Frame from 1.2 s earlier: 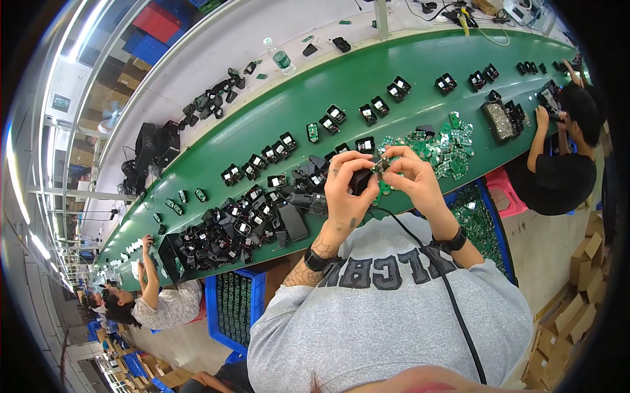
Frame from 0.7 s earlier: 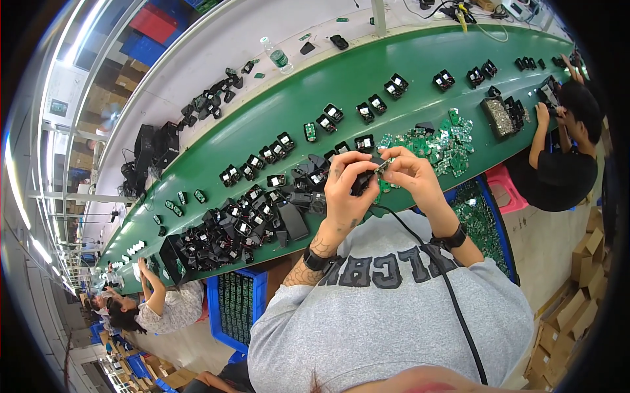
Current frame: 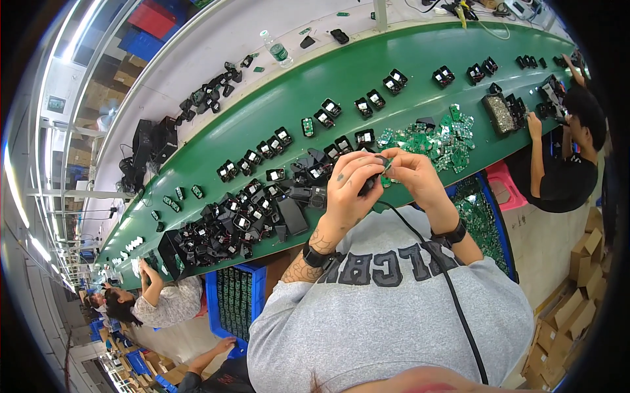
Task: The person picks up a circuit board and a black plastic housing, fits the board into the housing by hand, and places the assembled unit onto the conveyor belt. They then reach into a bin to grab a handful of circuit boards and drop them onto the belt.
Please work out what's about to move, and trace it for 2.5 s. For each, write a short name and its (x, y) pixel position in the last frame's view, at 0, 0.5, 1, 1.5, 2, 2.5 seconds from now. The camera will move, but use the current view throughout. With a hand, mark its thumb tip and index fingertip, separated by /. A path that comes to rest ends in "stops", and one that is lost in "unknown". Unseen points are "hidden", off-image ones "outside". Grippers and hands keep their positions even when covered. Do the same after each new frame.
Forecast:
black plastic housing: (366, 184) (364, 187) (358, 182) (359, 169) (357, 153) (363, 163)
left hand: (377, 176)/(380, 168) (376, 178)/(376, 170) (370, 179)/(361, 165) (370, 180)/(358, 153) (362, 161)/(352, 139) (369, 174)/(368, 140)
right hand: (388, 174)/(389, 176) (388, 178)/(393, 169) (391, 199)/(384, 155) (388, 188)/(380, 150) (384, 170)/(381, 143) (379, 191)/(373, 166)

